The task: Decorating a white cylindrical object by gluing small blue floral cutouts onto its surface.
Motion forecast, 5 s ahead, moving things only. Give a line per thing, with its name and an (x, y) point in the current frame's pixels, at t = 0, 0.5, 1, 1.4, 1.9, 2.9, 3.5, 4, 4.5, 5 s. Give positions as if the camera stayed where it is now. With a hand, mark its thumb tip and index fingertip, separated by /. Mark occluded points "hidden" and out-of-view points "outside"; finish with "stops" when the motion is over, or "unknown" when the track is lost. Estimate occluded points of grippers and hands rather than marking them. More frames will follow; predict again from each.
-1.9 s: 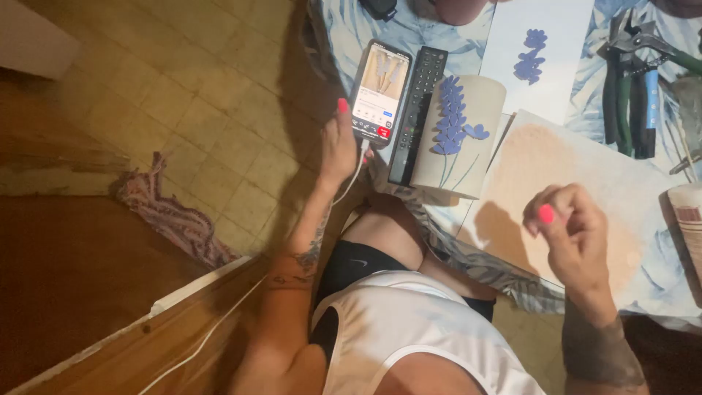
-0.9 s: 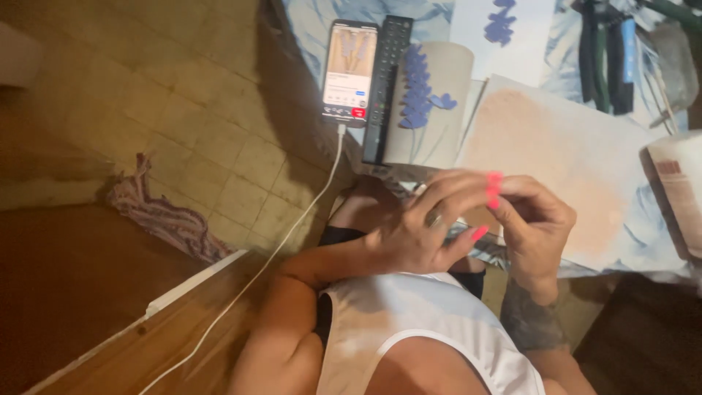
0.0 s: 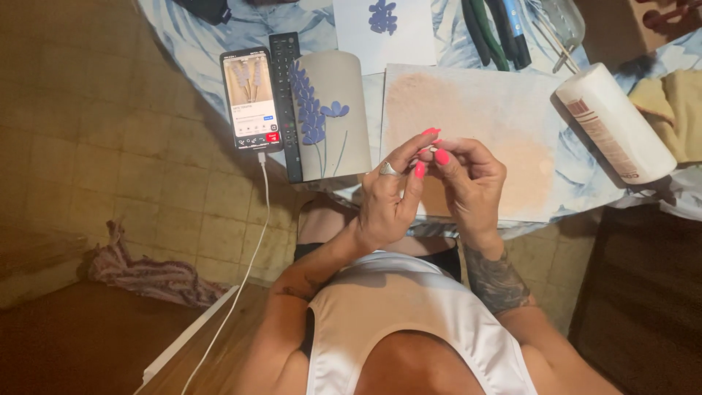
white glue bottle: (616, 124) (616, 124) (616, 124) (616, 124) (616, 124) (615, 103) (657, 160) (649, 156) (644, 154) (641, 154)
small blue petal cutout: (431, 149) (434, 152) (437, 152) (436, 153) (440, 195) hidden (459, 214) stops
left hand: (418, 166)/(429, 132) (432, 163)/(436, 137) (434, 162)/(439, 137) (432, 163)/(438, 138) (441, 203)/(441, 194) (439, 224)/(434, 214) (452, 214)/(446, 211) stops
right hand: (442, 154)/(444, 144) (443, 152)/(439, 147) (456, 150)/(440, 147) (448, 154)/(437, 148) (444, 199)/(450, 194) (607, 150)/(652, 123) (646, 222)/outside (629, 207)/outside (625, 207)/outside (621, 199)/outside

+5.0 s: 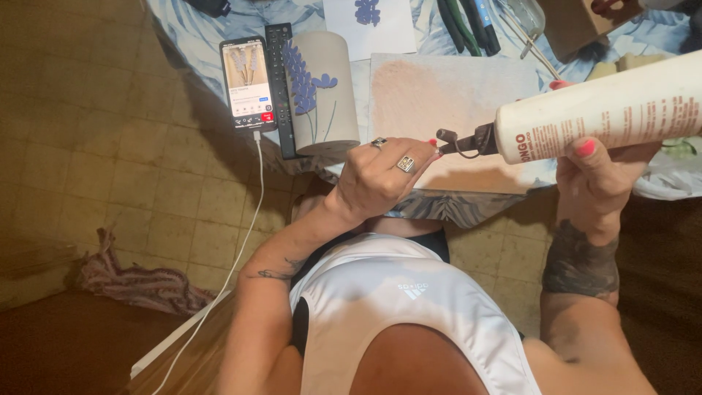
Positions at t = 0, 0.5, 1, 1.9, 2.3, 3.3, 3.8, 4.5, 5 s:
white glue bottle: (601, 112) (605, 106) (565, 91) (582, 94) stops
small blue petal cutout: (437, 151) hidden hidden (384, 120) (391, 121) (323, 66) (319, 68) stops
white cylinder with blue flowers: (322, 93) (322, 93) (322, 93) (322, 93) (322, 93) (309, 78) (313, 82) stops
left hand: (433, 149)/(427, 153) (440, 154)/(428, 155) (428, 168)/(430, 176) (380, 122)/(392, 127) (354, 123)/(400, 124) (321, 148)/(339, 119) (329, 140)/(347, 122) (330, 136)/(347, 120) (334, 135)/(347, 119)
right hand: (582, 139)/(649, 79) (583, 135)/(666, 65) (542, 119)/(599, 108) (385, 116)/(380, 111) (395, 127)/(393, 116) (331, 71)/(321, 57) (327, 68)/(316, 58) (325, 73)/(312, 59) (325, 75)/(311, 59)

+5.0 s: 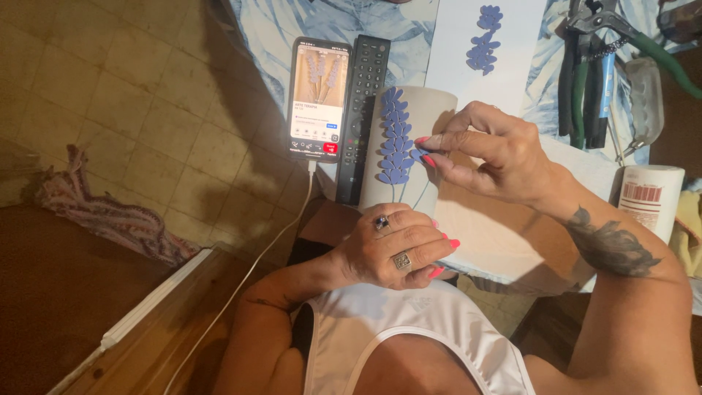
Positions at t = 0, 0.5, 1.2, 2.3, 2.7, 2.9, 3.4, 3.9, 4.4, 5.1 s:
left hand: (438, 269)/(453, 246) (439, 266)/(453, 246) (439, 266)/(454, 246) (438, 269)/(455, 246) (439, 267)/(454, 246) (437, 267)/(455, 246) (439, 268)/(456, 245) (438, 266)/(456, 246) (438, 266)/(454, 246) (436, 254)/(453, 246)
right hand: (432, 162)/(424, 141) (448, 151)/(438, 146) (445, 147)/(441, 145) (435, 160)/(431, 157) (451, 146)/(443, 144) (446, 138)/(439, 138) (444, 155)/(436, 154) stops

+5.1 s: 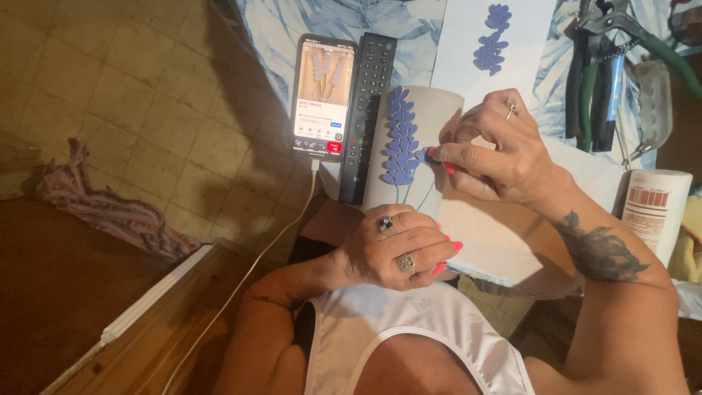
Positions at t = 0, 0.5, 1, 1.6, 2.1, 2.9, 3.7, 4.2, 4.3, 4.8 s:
white cylinder with blue flowers: (412, 149) (412, 150) (421, 155) (430, 160) (416, 160) (420, 159) (420, 158) (419, 155) (420, 156) (425, 155)
left hand: (440, 258)/(458, 250) (439, 258)/(459, 250) (448, 280)/(466, 258) (451, 282)/(469, 270) (432, 286)/(452, 271) (431, 262)/(448, 276) (409, 253)/(438, 264) (415, 236)/(433, 229) (418, 237)/(433, 226) (423, 234)/(437, 222)
right hand: (449, 153)/(441, 157) (462, 157)/(453, 154) (489, 143)/(488, 143) (547, 101)/(542, 87) (512, 103)/(505, 93) (528, 111)/(525, 110) (523, 108)/(518, 100) (459, 138)/(438, 138) (458, 138)/(437, 138) (452, 141)/(433, 140)

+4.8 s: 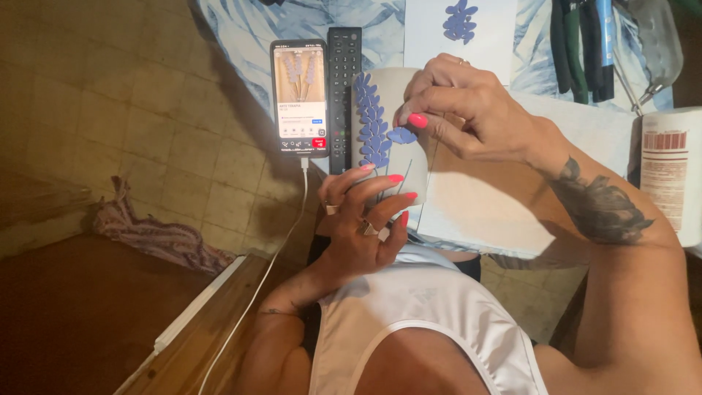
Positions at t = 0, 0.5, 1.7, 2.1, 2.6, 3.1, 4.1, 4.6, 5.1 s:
small blue petal cutout: hidden hidden hidden hidden hidden (468, 43) (482, 214) (483, 252) (482, 247)
left hand: (400, 212)/(414, 199) (396, 212)/(409, 201) (391, 215)/(401, 203) (390, 219)/(384, 210) (381, 223)/(404, 224) (378, 227)/(390, 224) (468, 292)/(487, 283) (481, 282)/(495, 266) (475, 260)/(483, 247)
right hand: (413, 116)/(397, 120) (412, 118)/(398, 121) (427, 135)/(408, 133) (471, 80)/(462, 71) (508, 44)/(506, 40) (478, 46)/(480, 41) (495, 216)/(497, 205) (485, 240)/(486, 228) (498, 256)/(485, 237)

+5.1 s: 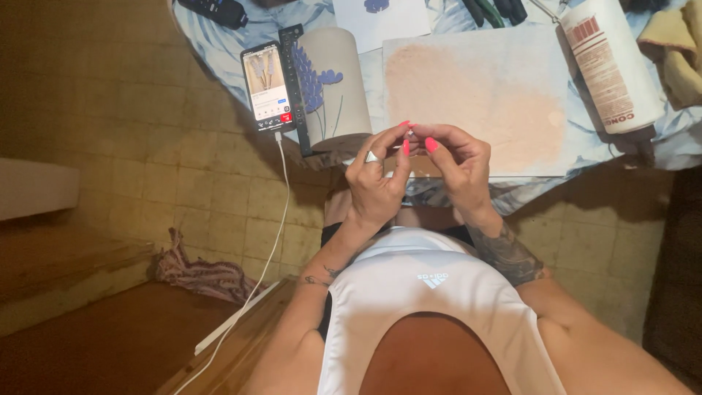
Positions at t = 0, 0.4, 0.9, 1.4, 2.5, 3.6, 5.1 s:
small blue petal cutout: (410, 133) (410, 135) (409, 138) (406, 143) (437, 151) (444, 189) (446, 151)
left hand: (405, 144)/(404, 125) (408, 143)/(408, 127) (404, 147)/(406, 134) (406, 150)/(404, 135) (432, 162)/(431, 156) (432, 190)/(443, 184) (439, 155)/(441, 147)
right hand: (429, 139)/(417, 129) (429, 147)/(418, 138) (425, 144)/(415, 131) (428, 147)/(425, 127) (447, 156)/(457, 161) (444, 191)/(461, 153) (455, 154)/(440, 162)

